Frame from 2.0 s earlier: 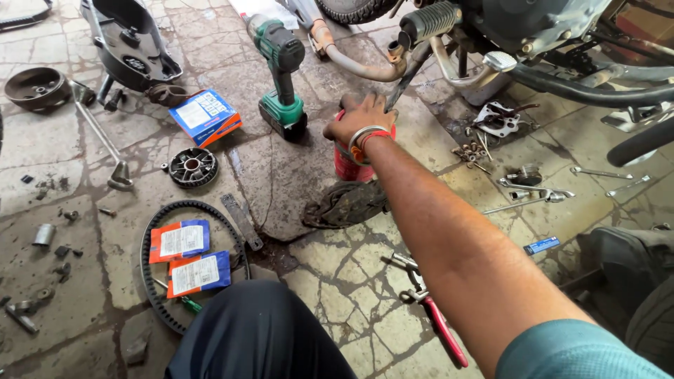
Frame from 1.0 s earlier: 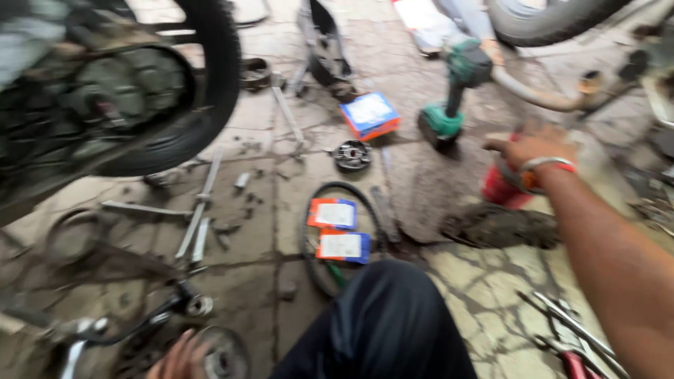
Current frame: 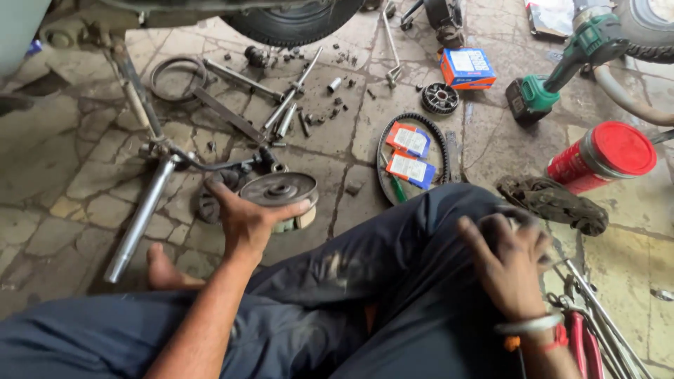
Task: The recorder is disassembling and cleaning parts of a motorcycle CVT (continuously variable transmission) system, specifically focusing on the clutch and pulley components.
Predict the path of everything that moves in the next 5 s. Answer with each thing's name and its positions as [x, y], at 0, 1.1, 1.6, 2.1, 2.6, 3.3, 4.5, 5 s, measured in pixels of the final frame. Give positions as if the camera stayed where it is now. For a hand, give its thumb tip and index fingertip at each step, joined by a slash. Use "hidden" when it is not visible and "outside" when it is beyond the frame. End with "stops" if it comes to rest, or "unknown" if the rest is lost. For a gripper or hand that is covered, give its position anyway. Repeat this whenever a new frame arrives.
metal clutch pulley assembly: [280, 199] [285, 198] [287, 196] [268, 203] [255, 207] [248, 217] [270, 210] [281, 213]
left hand: [301, 200]/[218, 169] [242, 180]/[253, 176] [274, 186]/[240, 188] [229, 193]/[233, 201] [212, 211]/[223, 205] [202, 225]/[196, 214] [222, 195]/[235, 207] [235, 191]/[242, 201]
right hand: [457, 234]/[475, 229] [330, 159]/[325, 165] [349, 164]/[326, 180] [295, 161]/[295, 172] [280, 171]/[289, 180] [273, 189]/[277, 191] [306, 178]/[310, 194] [319, 176]/[318, 198]

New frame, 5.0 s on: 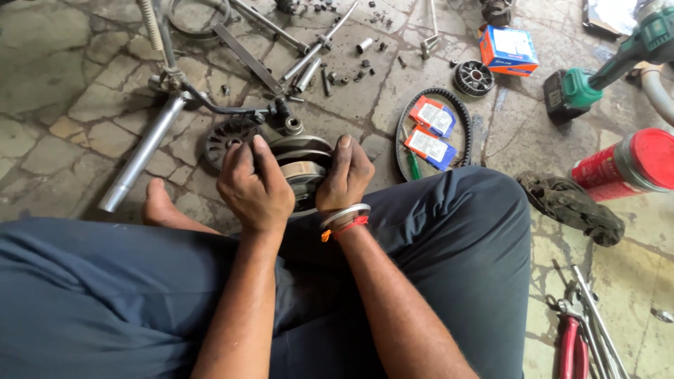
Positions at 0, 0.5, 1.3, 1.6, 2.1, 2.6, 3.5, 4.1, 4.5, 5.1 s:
metal clutch pulley assembly: [303, 172] [297, 171] [321, 235] [295, 226] [279, 222] [255, 219] [218, 219] [215, 216] [236, 230] [270, 282]
black toothed drive belt: [434, 137] [434, 137] [434, 137] [434, 137] [445, 134] [435, 95] [242, 264] [247, 284] [253, 311] outside
left hand: [261, 138]/[264, 152] [266, 145]/[261, 163] [289, 231]/[285, 185] [259, 200]/[288, 187] [230, 201]/[264, 186] [208, 202]/[252, 180] [136, 212]/[222, 166] [155, 202]/[227, 167] [185, 198]/[242, 180] [214, 211]/[271, 202]
right hand: [349, 139]/[341, 163] [348, 130]/[334, 153] [323, 149]/[304, 182] [317, 134]/[306, 173] [401, 161]/[410, 152] [442, 110]/[450, 101] [290, 336]/[272, 314] [271, 378]/[259, 349] outside/[270, 350] outside/[329, 368]

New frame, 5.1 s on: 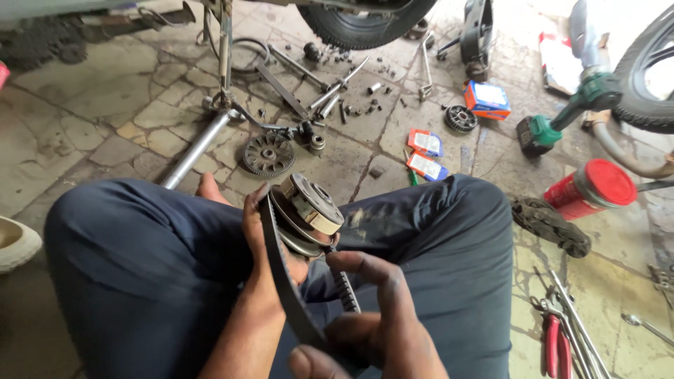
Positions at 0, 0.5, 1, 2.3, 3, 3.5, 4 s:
metal clutch pulley assembly: [303, 214] [368, 251] [393, 186] [386, 209] [395, 227] stops
black toothed drive belt: [307, 282] hidden [422, 248] [409, 237] [382, 230] [377, 238] [377, 241]
left hand: [260, 181]/[298, 182] [299, 143]/[311, 146] [362, 133]/[367, 147] [361, 154]/[352, 171] [391, 205]/[357, 176] [372, 232]/[357, 211] [367, 237]/[375, 259]
right hand: [302, 357]/[341, 271] outside [408, 282]/[399, 245] [374, 256]/[402, 194] [381, 227]/[390, 192] [374, 251]/[357, 253] [368, 253]/[354, 260]

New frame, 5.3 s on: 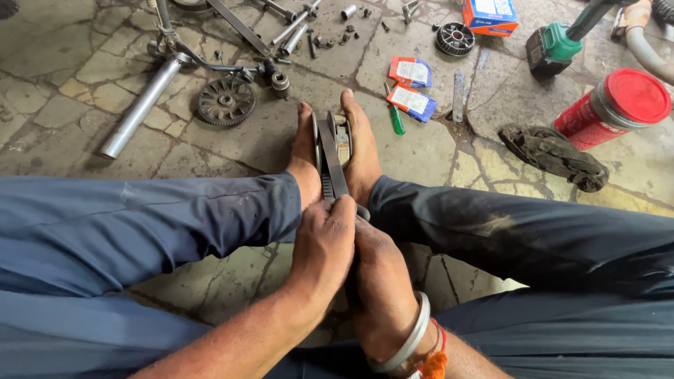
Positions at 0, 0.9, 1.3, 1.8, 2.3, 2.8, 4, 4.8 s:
metal clutch pulley assembly: [332, 143] [332, 143] [339, 143] [347, 143] hidden hidden hidden hidden
black toothed drive belt: [338, 192] [343, 188] [340, 187] [340, 193] [283, 168] outside [155, 88] outside
left hand: [344, 203]/[357, 222] [339, 133]/[346, 149] [340, 143]/[324, 145] [336, 139]/[321, 146] [351, 99]/[335, 112] unknown
right hand: [346, 218]/[326, 221] [351, 210]/[338, 227] [346, 208]/[331, 226] [372, 201]/[354, 201] [499, 133]/[505, 109] [611, 156]/outside [476, 55]/outside [335, 179]/[354, 114]

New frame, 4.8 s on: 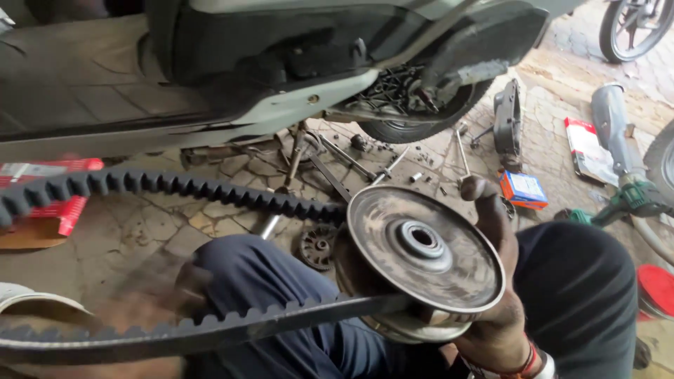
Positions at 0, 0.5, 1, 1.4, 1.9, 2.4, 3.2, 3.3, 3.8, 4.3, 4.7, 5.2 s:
metal clutch pulley assembly: [419, 261] [449, 308] [477, 237] [451, 154] [433, 114] [415, 115] [424, 105] [423, 107] [420, 106] stops
black toothed drive belt: [179, 261] [289, 261] [391, 187] [373, 117] [360, 97] [343, 98] [330, 100] [329, 99] [329, 95] [327, 97] [324, 100] [333, 96]
left hand: [185, 338]/[197, 294] [383, 295]/[358, 267] [426, 194]/[421, 192] [410, 122]/[399, 129] [389, 91]/[377, 103] [381, 90]/[365, 94] [375, 88]/[351, 90] [374, 88]/[351, 90] [373, 90]/[352, 93] [373, 86]/[354, 89] [369, 90]/[355, 94] [375, 84]/[365, 90]
right hand: [444, 348]/[454, 296] [479, 326]/[468, 254] [492, 224]/[458, 208] [476, 136]/[453, 130] [466, 87]/[446, 89] [445, 94]/[424, 94] [450, 96]/[441, 99] [450, 96]/[440, 101] [446, 95]/[442, 96] [447, 90]/[438, 96] [445, 91]/[436, 98] [445, 91]/[433, 101]

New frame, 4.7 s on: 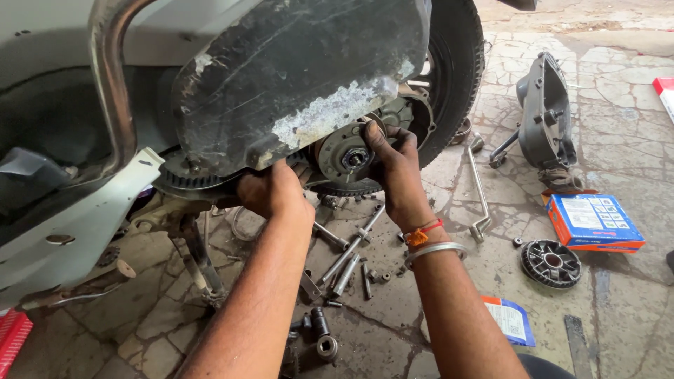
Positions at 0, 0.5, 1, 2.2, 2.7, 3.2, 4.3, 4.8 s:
metal clutch pulley assembly: [349, 152] [349, 150] [352, 149] [363, 143] [357, 145] [358, 142] [366, 141] [363, 145]
black toothed drive belt: [221, 183] [221, 182] [222, 181] [232, 180] [226, 185] [224, 186] [242, 178] [244, 182]
left hand: [281, 148]/[272, 154] [279, 143]/[275, 150] [279, 150]/[272, 155] [278, 148]/[275, 149] [281, 147]/[273, 153] [279, 148]/[266, 158] [222, 174]/[223, 182] [206, 177]/[203, 170]
right hand: [375, 127]/[381, 129] [375, 125]/[380, 132] [374, 124]/[381, 138] [329, 167]/[332, 144] [324, 170]/[320, 155] [322, 168]/[318, 159] [316, 162]/[313, 148] [303, 174]/[308, 160]

